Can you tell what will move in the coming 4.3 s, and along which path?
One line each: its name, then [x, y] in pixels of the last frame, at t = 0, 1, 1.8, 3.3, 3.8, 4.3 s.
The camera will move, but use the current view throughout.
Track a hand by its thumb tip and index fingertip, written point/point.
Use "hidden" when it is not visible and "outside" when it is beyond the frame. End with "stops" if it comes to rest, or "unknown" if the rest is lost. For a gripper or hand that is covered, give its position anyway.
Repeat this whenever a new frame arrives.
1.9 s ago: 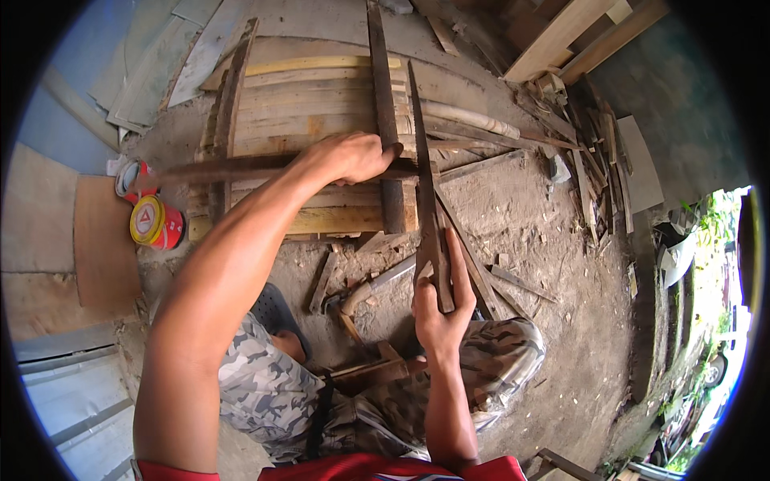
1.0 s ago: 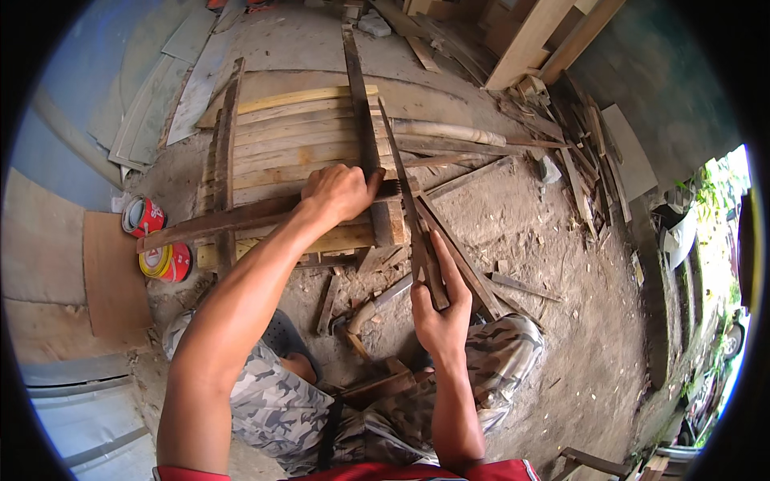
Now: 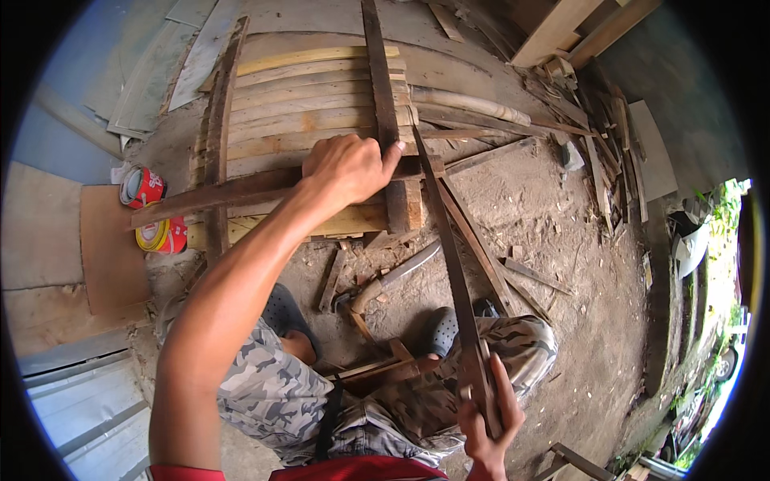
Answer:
hand saw with wooden handle: [457, 283] [440, 241] [449, 261] [436, 279] [431, 247] [431, 205]
dark brown wooden stick: [279, 183] [278, 184] [282, 176] [283, 175] [284, 167] [286, 169]
left hand: [400, 147]/[359, 187] [400, 144]/[356, 183] [402, 145]/[355, 180] [388, 138]/[346, 175] [392, 136]/[350, 172] [396, 133]/[354, 168]
right hand: [478, 404]/[494, 351] [453, 336]/[469, 284] [461, 367]/[479, 315] [444, 390]/[463, 339] [436, 345]/[458, 290] [431, 308]/[454, 254]

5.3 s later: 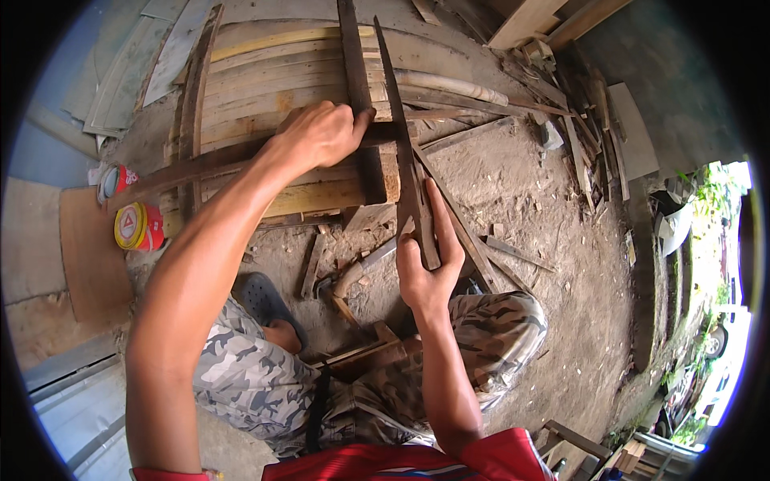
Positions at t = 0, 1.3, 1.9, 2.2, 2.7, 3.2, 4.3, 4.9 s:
hand saw with wooden handle: [405, 156] [418, 233] [435, 274] [407, 165] [413, 175] [413, 222] [409, 210] [408, 186]
right hand: [413, 249]/[437, 194] [428, 345]/[444, 299] [460, 394]/[475, 339] [421, 249]/[441, 192] [425, 265]/[445, 206] [428, 325]/[447, 265] [417, 310]/[438, 253] [416, 291]/[437, 232]

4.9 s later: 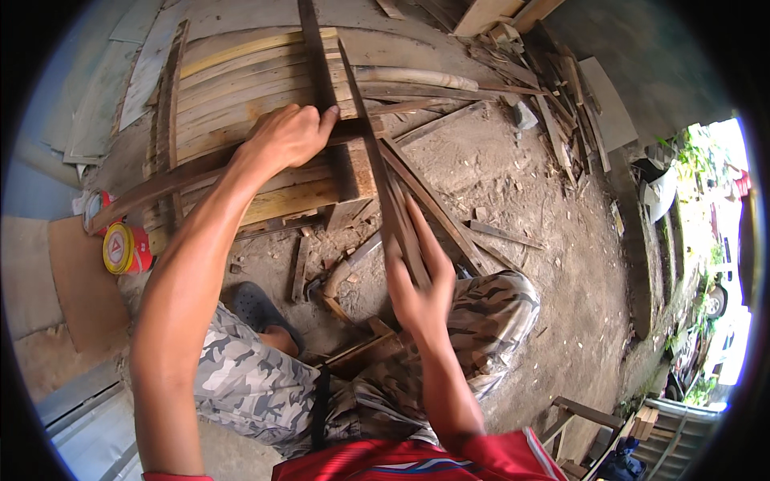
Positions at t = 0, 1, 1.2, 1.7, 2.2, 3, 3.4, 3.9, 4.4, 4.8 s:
hand saw with wooden handle: [380, 174] [403, 250] [381, 169] [374, 156] [382, 180] [396, 231] [371, 149] [373, 160] [390, 210] [396, 269]
dark brown wooden stick: [230, 160] [224, 158] [225, 160] [221, 161] [220, 163] [215, 165] [219, 160] [224, 160] [230, 158] [223, 158]
right hand: [400, 276]/[414, 215] [434, 355]/[446, 293] [402, 256]/[415, 196] [399, 242]/[411, 182] [409, 275]/[421, 216] [420, 343]/[432, 292] [390, 239]/[404, 183] [395, 251]/[412, 191] [412, 311]/[427, 246] [422, 386]/[437, 328]

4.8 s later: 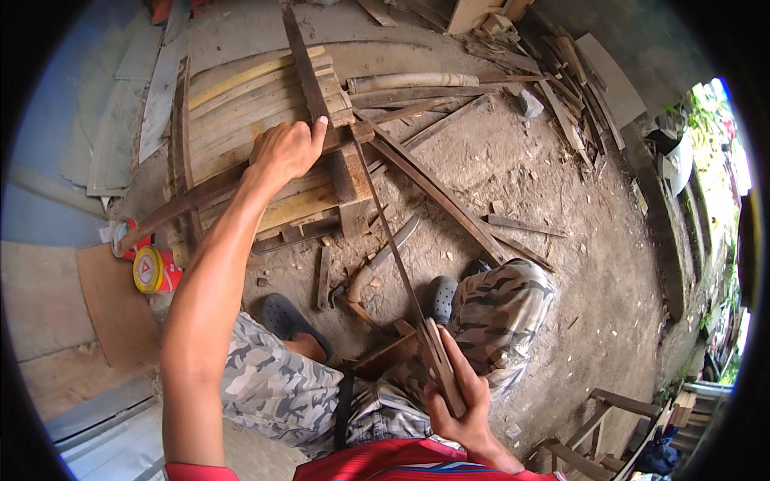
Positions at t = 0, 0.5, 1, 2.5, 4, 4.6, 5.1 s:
hand saw with wooden handle: [398, 262] [396, 265] [381, 253] [473, 292] [431, 250] [415, 263] [372, 164]
left hand: [323, 117]/[295, 160] [321, 116]/[290, 156] [314, 115]/[284, 148] [329, 119]/[313, 134] [312, 93]/[316, 112] [315, 118]/[298, 143] [313, 122]/[304, 145]
right hand: [434, 377]/[443, 317] [419, 364]/[429, 307] [403, 341]/[415, 280] [493, 395]/[508, 351] [463, 363]/[477, 308] [452, 378]/[464, 326] [405, 246]/[411, 196]

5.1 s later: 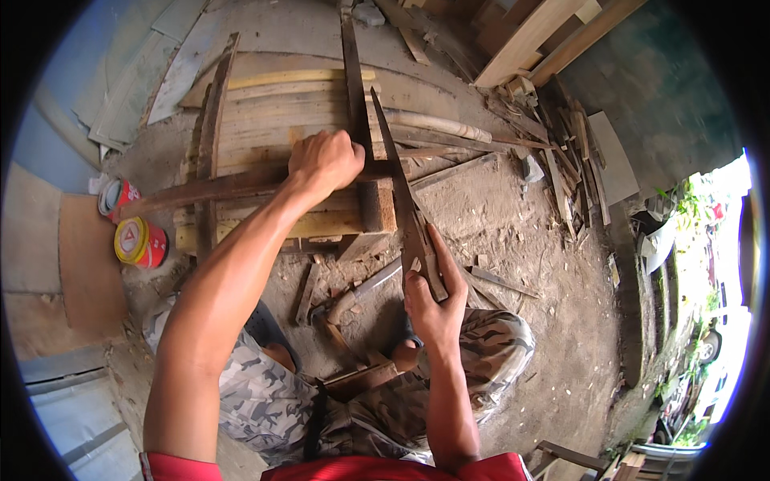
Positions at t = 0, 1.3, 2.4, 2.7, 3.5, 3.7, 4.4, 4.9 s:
hand saw with wooden handle: [405, 204] [411, 269] [438, 302] [420, 300] [428, 300] [440, 286] [413, 294] [410, 283]
dark brown wooden stick: [255, 182] [258, 172] [390, 224] [397, 256] [290, 228] [254, 191] [257, 199] [255, 202]
left hand: [355, 145]/[338, 164] [343, 136]/[324, 151] [463, 180]/[418, 190] [496, 224]/[432, 219] [430, 223]/[369, 187] [383, 175]/[347, 176] [369, 172]/[331, 195] [374, 175]/[343, 204]
right hand: [417, 287]/[431, 242] [408, 364]/[433, 310] [436, 378]/[454, 341] [428, 379]/[441, 335] [426, 375]/[446, 336] [432, 372]/[454, 336] [422, 391]/[441, 350] [424, 380]/[441, 339]

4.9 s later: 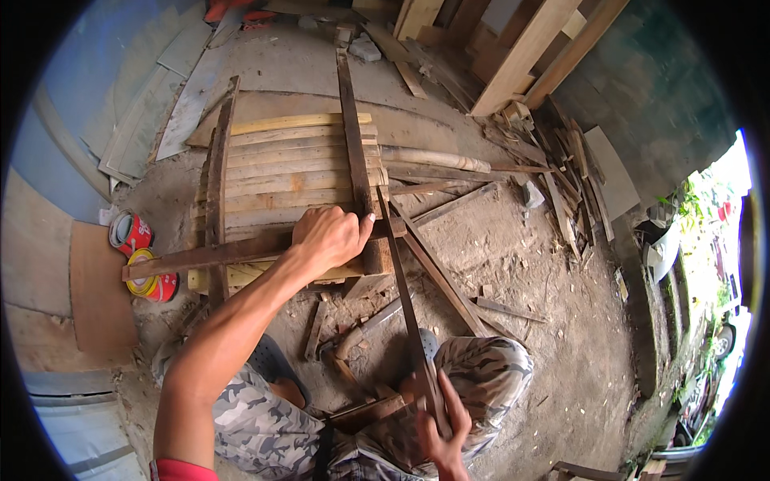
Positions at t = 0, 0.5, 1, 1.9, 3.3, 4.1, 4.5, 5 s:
hand saw with wooden handle: [410, 319] [416, 333] [405, 293] [408, 296] [450, 337] [420, 338] stops
dark brown wooden stick: [262, 247] [260, 250] [267, 240] [266, 236] [333, 223] [369, 265] [423, 323] [344, 324]
left hand: [372, 218]/[345, 247] [376, 214]/[347, 241] [371, 213]/[346, 240] [366, 209]/[339, 238] [398, 184]/[354, 228] [437, 239]/[402, 248] [461, 293]/[428, 275] [332, 275]/[354, 252]
right hand: [427, 409]/[442, 370] [431, 425]/[447, 386] [417, 385]/[432, 343] [424, 377]/[432, 331] [444, 376]/[458, 352] [365, 346]/[385, 331] [365, 352]/[384, 336] [373, 352]/[386, 335]

